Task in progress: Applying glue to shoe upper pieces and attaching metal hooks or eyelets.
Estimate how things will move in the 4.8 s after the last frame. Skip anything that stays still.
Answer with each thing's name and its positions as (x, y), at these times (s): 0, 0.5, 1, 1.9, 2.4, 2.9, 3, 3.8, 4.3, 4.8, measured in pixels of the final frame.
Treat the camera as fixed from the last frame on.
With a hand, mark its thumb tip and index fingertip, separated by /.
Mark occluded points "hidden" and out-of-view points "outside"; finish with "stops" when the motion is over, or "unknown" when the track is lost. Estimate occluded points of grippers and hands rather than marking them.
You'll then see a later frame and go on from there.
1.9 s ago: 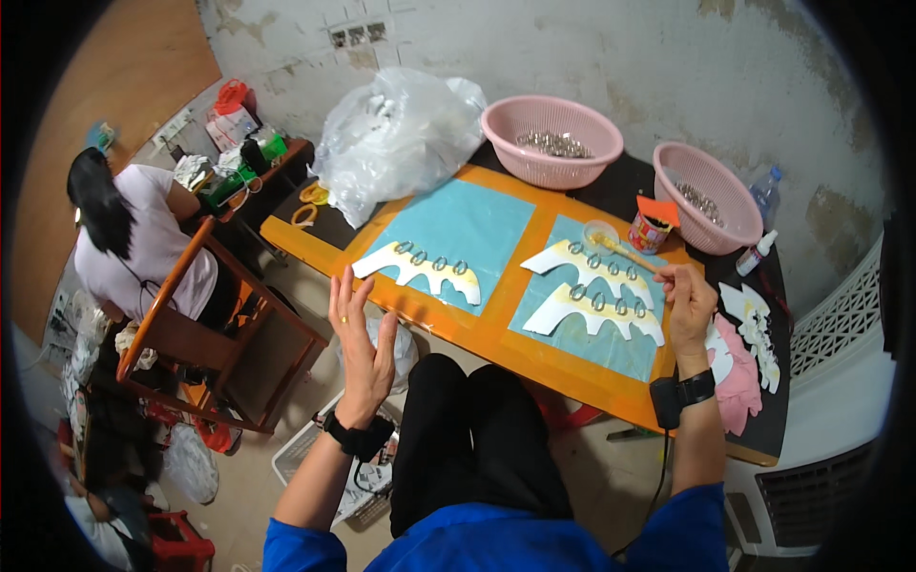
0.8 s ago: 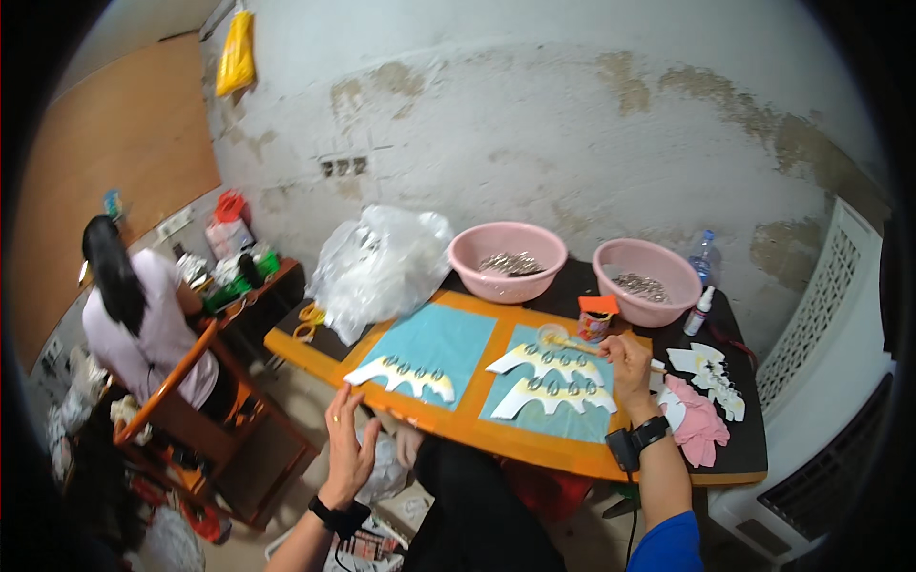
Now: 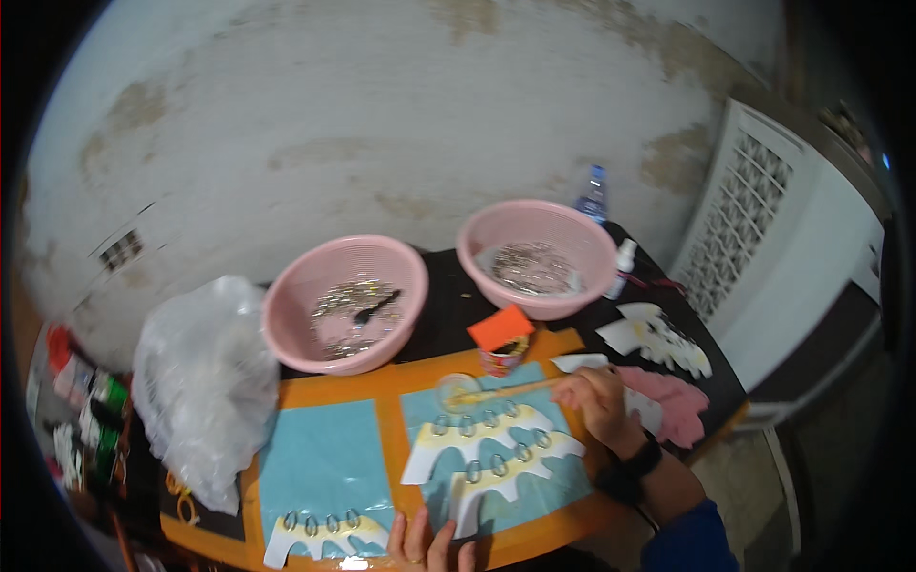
wooden glue brush: (512, 390) (529, 391) (543, 384) stops
white shoe upper piece without hooks: (641, 409) (641, 409) (633, 399) (669, 346) (666, 416) (547, 514) (538, 509) (555, 514) (539, 506) (551, 508)
left hand: (466, 542)/(449, 522) (467, 546)/(450, 529) (449, 540)/(432, 526) (479, 540)/(471, 528) (473, 539)/(462, 526) (498, 548)/(480, 512) (490, 539)/(484, 514) (513, 543)/(508, 527) (512, 525)/(498, 507) (508, 533)/(495, 514)
right hand: (575, 383)/(564, 394) (610, 382)/(592, 395) (651, 405)/(655, 396) (701, 341)/(694, 321) (705, 417)/(696, 390) (595, 503)/(588, 492) (588, 496)/(584, 485) (674, 453)/(661, 450) (685, 448)/(676, 469) (655, 471)/(646, 489)

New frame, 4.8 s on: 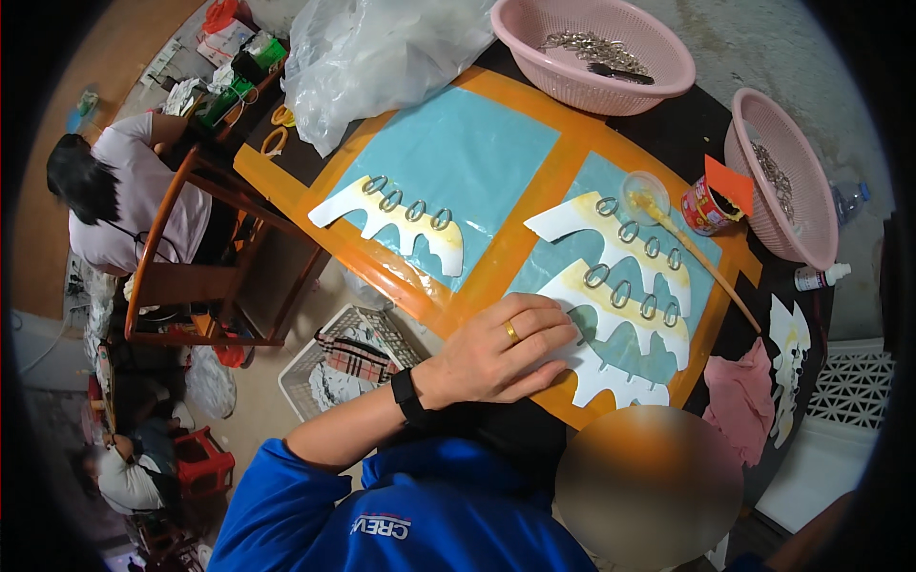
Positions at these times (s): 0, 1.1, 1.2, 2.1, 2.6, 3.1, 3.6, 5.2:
wooden glue brush: (707, 263) (707, 263) (707, 263) (694, 252) (706, 252) (844, 254) (832, 274) (808, 281)
left hand: (557, 360)/(574, 328) (561, 371)/(580, 331) (558, 371)/(575, 329) (622, 219)/(626, 137) (629, 220)/(649, 140) (632, 225)/(650, 145) (632, 209)/(647, 151) (626, 227)/(656, 184)
right hand: (715, 450)/(687, 457) (750, 357)/(734, 353) (792, 349)/(776, 340) (721, 287)/(726, 275) (734, 285)/(743, 271) (817, 311)/(817, 293) (814, 315)/(817, 294) (815, 312)/(806, 305)

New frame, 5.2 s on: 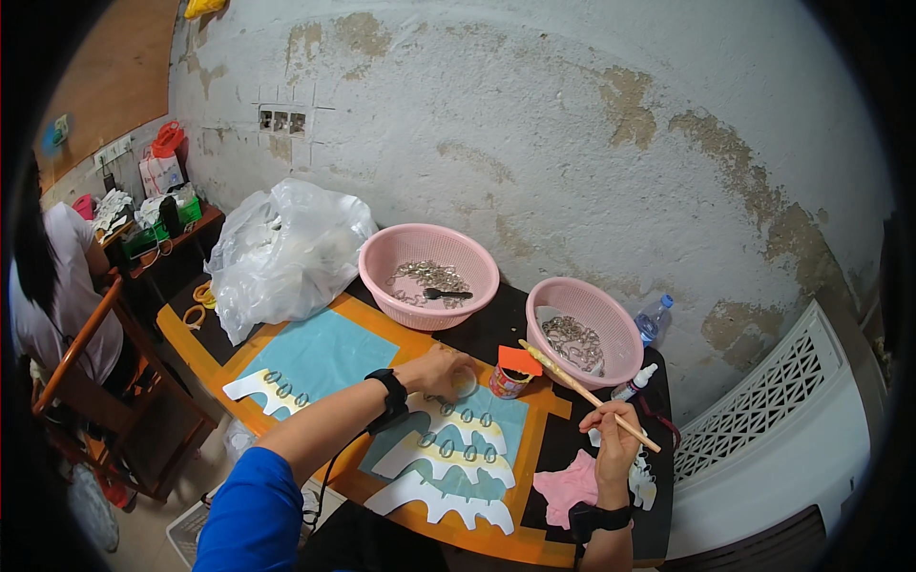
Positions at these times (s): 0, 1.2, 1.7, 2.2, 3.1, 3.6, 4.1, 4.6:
wooden glue brush: (590, 396) (594, 383) (573, 379) (583, 375) (592, 400) (603, 395) (609, 382) (615, 366)
left hand: (454, 405)/(475, 371) (501, 363)/(502, 356) (502, 366)/(501, 357) (501, 365)/(500, 358) (503, 368)/(502, 363) (502, 367)/(502, 363) (500, 368)/(502, 361) (495, 370)/(502, 347)
right hand: (609, 411)/(603, 411) (612, 382)/(601, 383) (564, 380)/(558, 378) (588, 369)/(582, 371) (605, 401)/(601, 399) (638, 388)/(625, 393) (648, 380)/(633, 386) (654, 374)/(639, 379)

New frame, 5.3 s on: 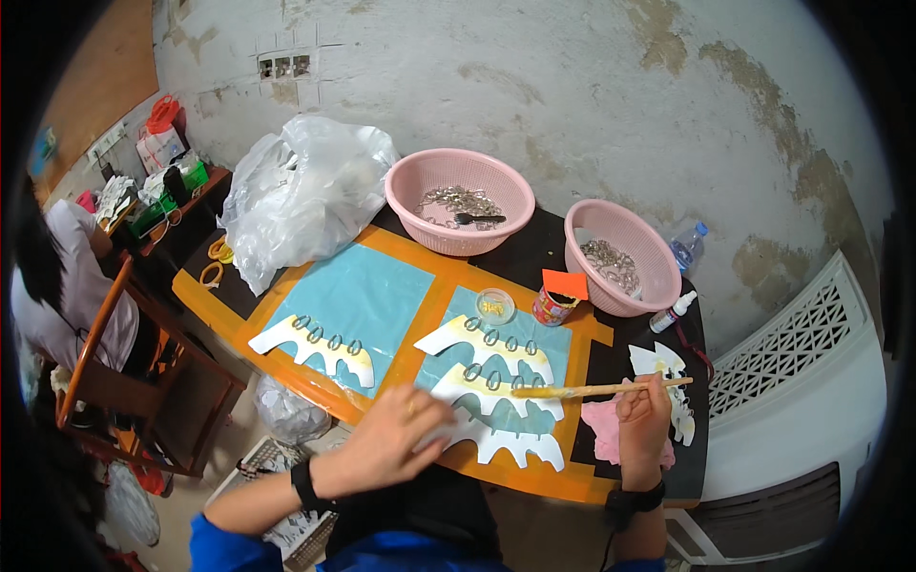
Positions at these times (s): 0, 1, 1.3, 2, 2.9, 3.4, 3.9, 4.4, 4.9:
wooden glue brush: (601, 389) (568, 425) (568, 436) (569, 442) (561, 457) (561, 472) (575, 483) (584, 486) (595, 486)
left hand: (446, 435)/(452, 416) (455, 475)/(457, 447) (454, 474)/(456, 449) stops
right hand: (661, 373)/(643, 382) (612, 418)/(600, 424) (612, 430)/(598, 434) (613, 433)/(599, 438) (595, 466)/(587, 458) (586, 491)/(584, 484) (596, 504)/(592, 502) (606, 514)/(602, 508) (616, 516)/(611, 508)

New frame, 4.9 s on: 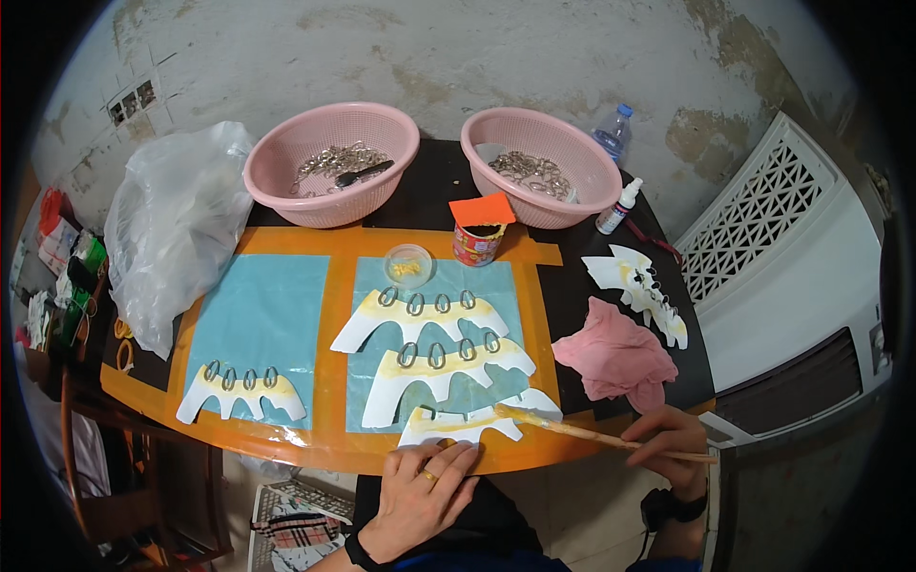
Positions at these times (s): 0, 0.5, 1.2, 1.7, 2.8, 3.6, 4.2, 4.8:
wooden glue brush: (604, 439) (617, 433) (617, 431) (618, 436) (649, 425) (624, 410) (644, 410) (634, 413)
left hand: (473, 483)/(476, 448) (471, 483)/(474, 450) (473, 483)/(474, 452) (474, 483)/(473, 450) (491, 484)/(482, 445) (545, 468)/(549, 431) stops
right hand: (640, 466)/(631, 459) (653, 462)/(642, 453) (639, 461)/(639, 459) (646, 466)/(635, 465) (678, 452)/(677, 433) (665, 413)/(659, 406) (683, 426)/(683, 430) (663, 429)/(664, 427)

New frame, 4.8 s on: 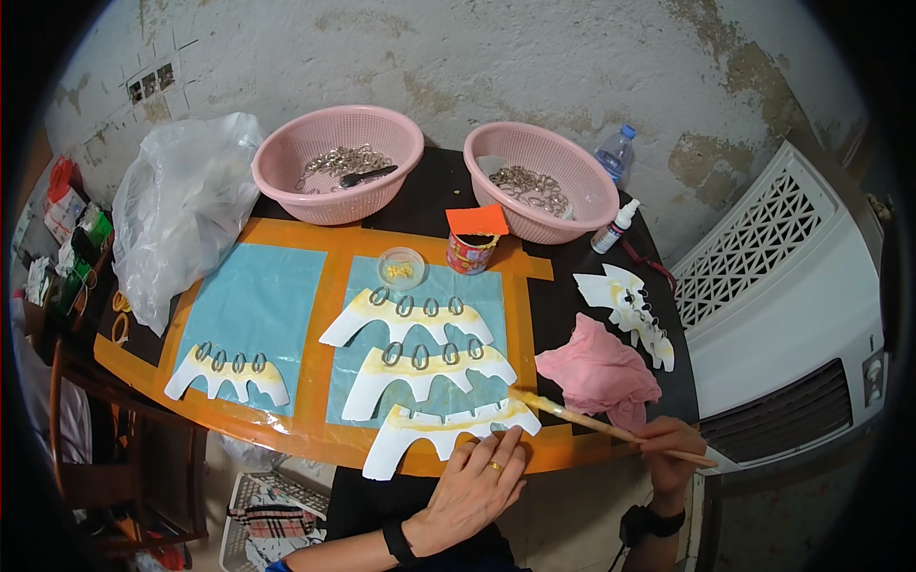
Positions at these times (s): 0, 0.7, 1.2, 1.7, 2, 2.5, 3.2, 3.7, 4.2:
wooden glue brush: (613, 430) (613, 423) (595, 428) (588, 429) (593, 426) (571, 435) (548, 429) (550, 428) (545, 441)
left hand: (519, 482)/(522, 446) (517, 483)/(522, 447) (514, 483)/(522, 449) (511, 482)/(521, 450) (509, 481)/(521, 450) (506, 484)/(520, 452) (508, 490)/(528, 451) (472, 497)/(470, 461) (468, 495)/(471, 463)
right hand: (640, 448)/(642, 446) (641, 443)/(644, 440) (624, 442)/(626, 436) (620, 440)/(625, 441) (626, 439)/(628, 436) (606, 441)/(608, 440) (585, 437)/(588, 437) (584, 440)/(584, 439) (579, 444)/(579, 446)

